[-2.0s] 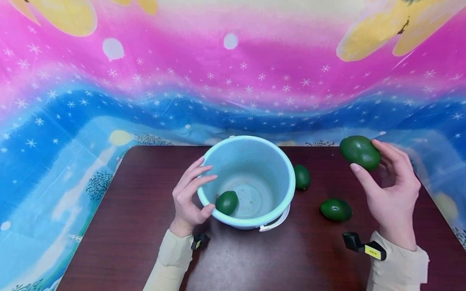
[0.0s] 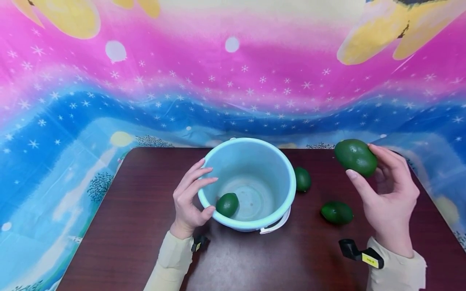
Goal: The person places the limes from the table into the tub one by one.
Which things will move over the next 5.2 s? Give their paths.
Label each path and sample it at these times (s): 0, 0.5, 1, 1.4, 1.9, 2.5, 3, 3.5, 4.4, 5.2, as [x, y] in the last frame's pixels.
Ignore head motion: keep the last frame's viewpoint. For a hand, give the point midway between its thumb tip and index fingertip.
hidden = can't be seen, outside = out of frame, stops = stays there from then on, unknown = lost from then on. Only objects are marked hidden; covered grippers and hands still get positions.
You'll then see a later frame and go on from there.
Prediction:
green lime: [355, 158] [353, 159] [351, 159] [350, 159] [349, 160] [348, 161] [343, 162] [340, 163] [334, 165] [323, 167]
right hand: [365, 160] [362, 161] [360, 162] [359, 162] [358, 162] [358, 163] [351, 164] [348, 165] [341, 168] [331, 170]

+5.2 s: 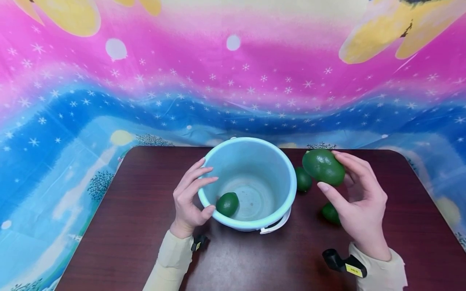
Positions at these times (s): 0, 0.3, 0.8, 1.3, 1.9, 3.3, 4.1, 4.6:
green lime: [324, 167] [321, 169] [317, 170] [313, 172] [311, 174] [300, 179] [297, 179] hidden
right hand: [332, 170] [329, 170] [326, 171] [322, 173] [319, 175] [308, 181] [305, 183] unknown

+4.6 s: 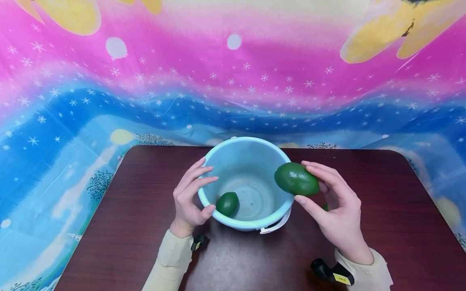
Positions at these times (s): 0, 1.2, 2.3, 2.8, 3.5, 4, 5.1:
green lime: hidden [289, 184] [254, 211] stops

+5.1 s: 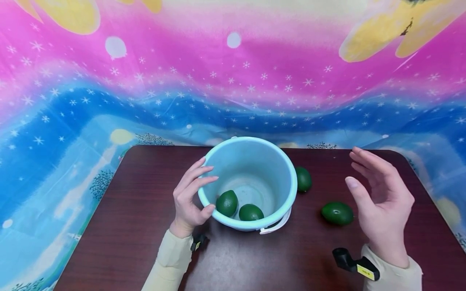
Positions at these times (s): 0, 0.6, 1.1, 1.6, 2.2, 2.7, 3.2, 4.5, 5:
green lime: [337, 213] [337, 213] [337, 213] [337, 213] [337, 213] [337, 213] [337, 213] [335, 202] [335, 195]
right hand: [359, 166] [361, 160] [369, 157] [378, 161] [369, 161] [359, 167] [343, 193] [334, 204] [334, 197]

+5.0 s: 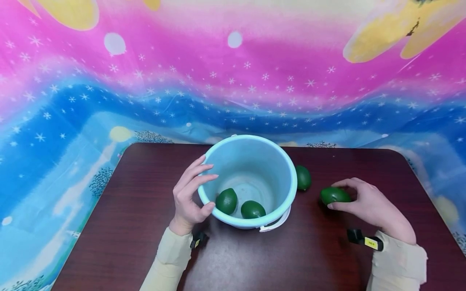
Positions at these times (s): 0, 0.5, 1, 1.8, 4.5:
green lime: [336, 197] [334, 191] [329, 183] [328, 173] [330, 167]
right hand: [333, 197] [331, 189] [327, 182] [329, 170] [333, 167]

